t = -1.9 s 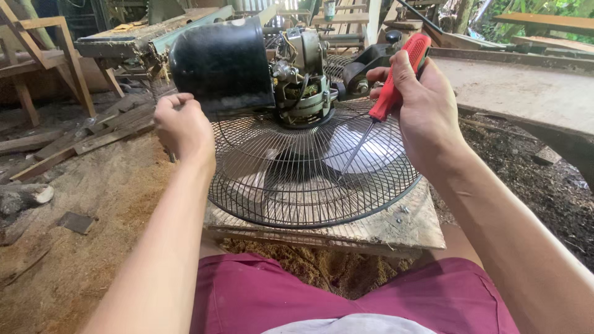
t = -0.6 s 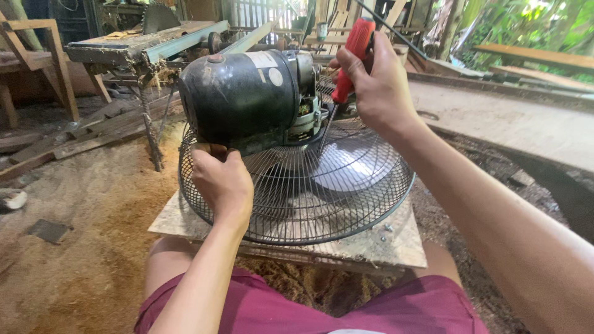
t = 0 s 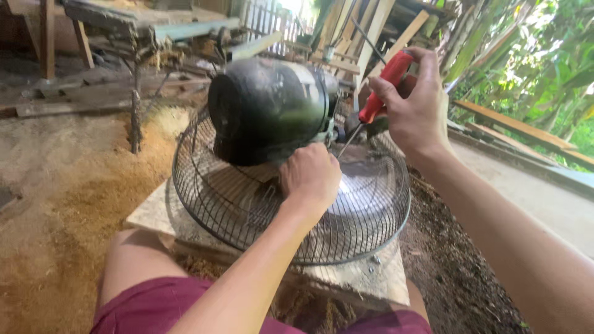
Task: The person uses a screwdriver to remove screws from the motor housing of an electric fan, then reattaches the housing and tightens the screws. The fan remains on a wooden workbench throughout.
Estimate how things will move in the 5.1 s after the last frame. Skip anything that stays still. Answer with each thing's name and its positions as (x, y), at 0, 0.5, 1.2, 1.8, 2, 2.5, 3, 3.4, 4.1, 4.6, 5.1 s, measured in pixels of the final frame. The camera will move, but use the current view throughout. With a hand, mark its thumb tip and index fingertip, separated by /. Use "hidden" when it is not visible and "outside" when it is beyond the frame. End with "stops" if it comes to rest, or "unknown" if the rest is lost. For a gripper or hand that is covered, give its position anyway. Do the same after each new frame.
red-handled screwdriver: (372, 106) (362, 75) (350, 81) (351, 83) (352, 83) (349, 85) (339, 87) (342, 86) stops
right hand: (375, 77)/(402, 53) (366, 44)/(390, 12) (347, 55)/(372, 23) (341, 49)/(368, 28) (346, 45)/(368, 30) (348, 49)/(356, 25) (329, 52)/(339, 19) (329, 46)/(345, 21) (345, 52)/(357, 24) (346, 52)/(350, 29) (339, 57)/(344, 28)

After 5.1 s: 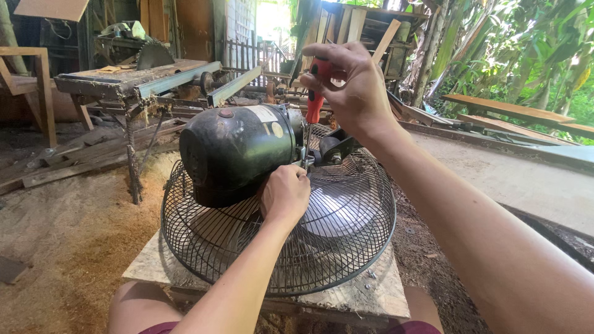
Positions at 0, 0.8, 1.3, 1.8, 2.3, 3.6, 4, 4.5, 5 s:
left hand: (302, 178)/(304, 174) (301, 177)/(303, 173) (301, 176)/(304, 173) (301, 175)/(304, 170) (303, 168)/(302, 158) stops
right hand: (304, 82)/(306, 55) (313, 75)/(308, 53) (322, 76)/(316, 50) (325, 77)/(307, 46) (333, 75)/(316, 45) (313, 73)/(301, 48) (317, 73)/(307, 45) (327, 75)/(303, 41) (322, 78)/(302, 47)

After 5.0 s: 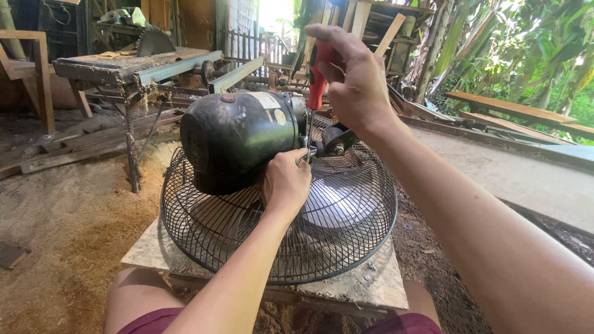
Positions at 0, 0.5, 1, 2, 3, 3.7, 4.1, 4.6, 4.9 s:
right hand: (328, 68)/(310, 34) (315, 64)/(323, 42) (324, 67)/(318, 36) (325, 71)/(320, 34) (319, 72)/(330, 47) (323, 71)/(321, 38) (322, 73)/(321, 41) (323, 69)/(317, 45) (346, 71)/(325, 33)

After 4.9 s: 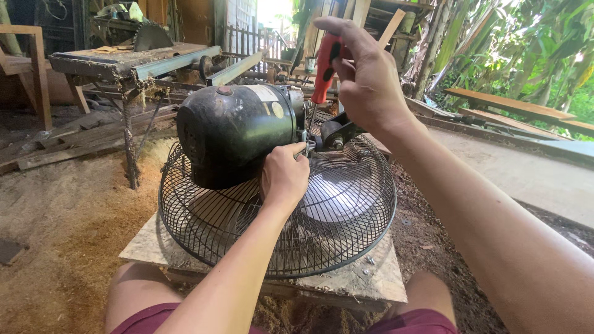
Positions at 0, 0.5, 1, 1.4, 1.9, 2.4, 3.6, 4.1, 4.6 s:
red-handled screwdriver: (320, 90) (354, 95) (359, 143) (362, 177) (367, 218) stops
right hand: (345, 63)/(323, 23) (360, 52)/(363, 37) (308, 143)/(314, 142) (311, 142)/(314, 140) (308, 141)/(314, 142) stops

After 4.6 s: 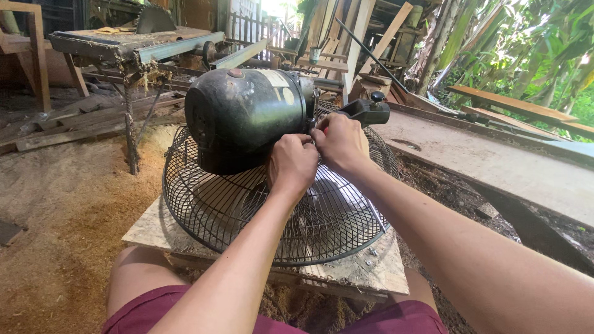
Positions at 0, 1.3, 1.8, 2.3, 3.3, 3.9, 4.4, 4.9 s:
red-handled screwdriver: (374, 212) hidden (374, 214) (380, 214) (381, 214) (380, 213) (386, 217) (389, 215)

